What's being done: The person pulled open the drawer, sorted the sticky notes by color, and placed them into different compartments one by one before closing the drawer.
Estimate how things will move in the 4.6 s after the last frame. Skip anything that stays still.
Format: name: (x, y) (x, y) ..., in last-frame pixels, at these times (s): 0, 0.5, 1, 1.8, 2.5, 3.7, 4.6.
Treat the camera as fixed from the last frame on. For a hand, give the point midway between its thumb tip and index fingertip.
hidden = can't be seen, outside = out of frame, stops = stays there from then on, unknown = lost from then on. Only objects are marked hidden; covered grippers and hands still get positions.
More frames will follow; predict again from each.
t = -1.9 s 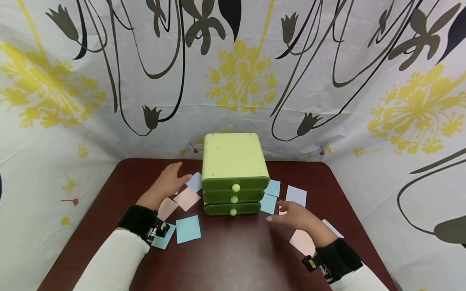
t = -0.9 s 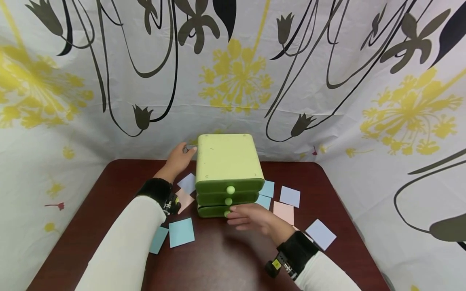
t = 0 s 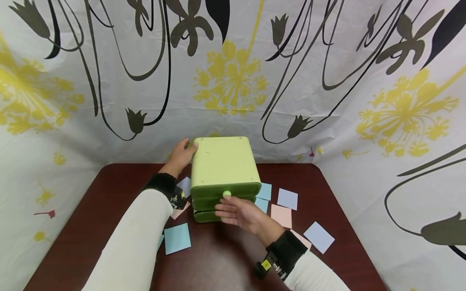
green top drawer with round knob: (226, 190) (226, 190) (226, 193) (228, 202) (229, 208) stops
left hand: (193, 141) (197, 141) (198, 143) (199, 143) (199, 143) (198, 143) (168, 161)
right hand: (224, 201) (225, 196) (225, 200) (227, 215) (230, 231) (230, 241) (252, 246)

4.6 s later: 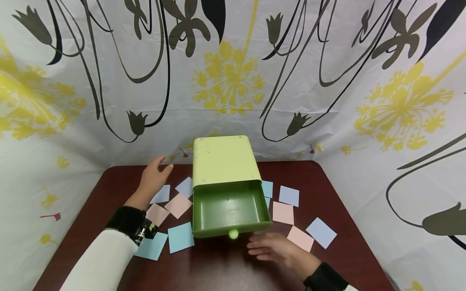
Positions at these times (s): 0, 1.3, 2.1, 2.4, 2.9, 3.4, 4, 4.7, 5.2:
pink sticky note: (300, 239) (300, 239) (298, 244) (297, 244) (296, 244) (296, 236) (296, 199) (263, 192) (240, 200)
left hand: (169, 161) (196, 230) (226, 243) (231, 244) (229, 244) (219, 243) (200, 243) (182, 236) (175, 231)
right hand: (254, 243) (300, 229) (296, 239) (296, 239) (295, 236) (299, 227) (303, 192) (270, 185) (245, 195)

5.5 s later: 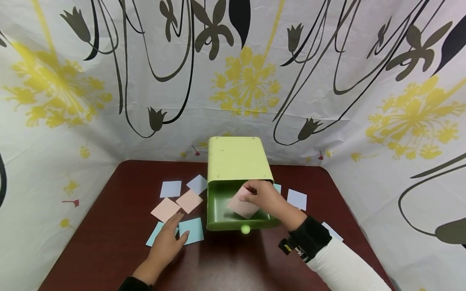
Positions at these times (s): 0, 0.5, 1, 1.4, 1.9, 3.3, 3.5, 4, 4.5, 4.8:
pink sticky note: (243, 203) (233, 209) (229, 210) stops
left hand: (187, 224) (186, 224) (186, 225) (185, 225) (185, 226) (224, 242) (230, 246) (238, 255) stops
right hand: (245, 199) (228, 201) (222, 206) (221, 205) (222, 204) (290, 186) (294, 190) (297, 202) (294, 211) (292, 214)

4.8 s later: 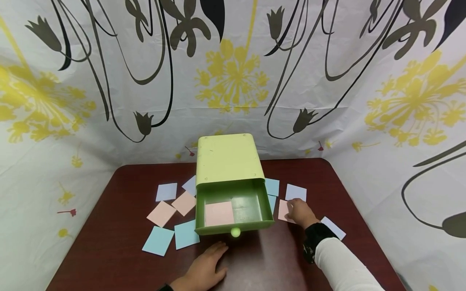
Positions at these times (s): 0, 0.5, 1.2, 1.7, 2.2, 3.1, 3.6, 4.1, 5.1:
pink sticky note: (288, 212) (289, 217) (290, 219) (291, 222) (294, 224) (296, 194) (271, 192) (244, 205) (229, 214)
right hand: (290, 211) (290, 217) (293, 217) (295, 218) (299, 222) (305, 189) (281, 187) (251, 199) (231, 212)

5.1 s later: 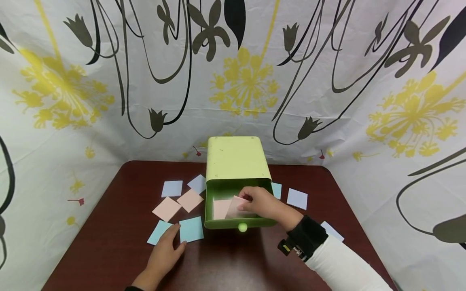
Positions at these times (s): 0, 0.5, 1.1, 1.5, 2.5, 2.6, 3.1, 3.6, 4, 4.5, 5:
left hand: (183, 235) (183, 234) (179, 233) (174, 231) (161, 214) (161, 212) (162, 209) stops
right hand: (241, 207) (240, 201) (239, 200) (236, 201) (209, 225) (207, 229) (201, 235) (200, 235) (202, 232) (211, 227) (237, 211)

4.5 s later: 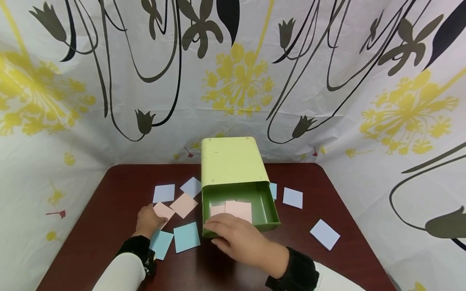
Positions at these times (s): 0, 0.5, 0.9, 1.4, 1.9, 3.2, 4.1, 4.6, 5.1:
pink sticky note: (162, 214) (162, 215) (162, 216) (164, 214) (163, 200) (237, 204) (241, 207) stops
left hand: (160, 215) (158, 215) (156, 212) (159, 212) (158, 198) (233, 202) (240, 199) (239, 197) (236, 199)
right hand: (210, 237) (237, 219) (256, 209) (265, 207) (277, 204) (311, 208) (315, 210) (314, 211) (311, 210)

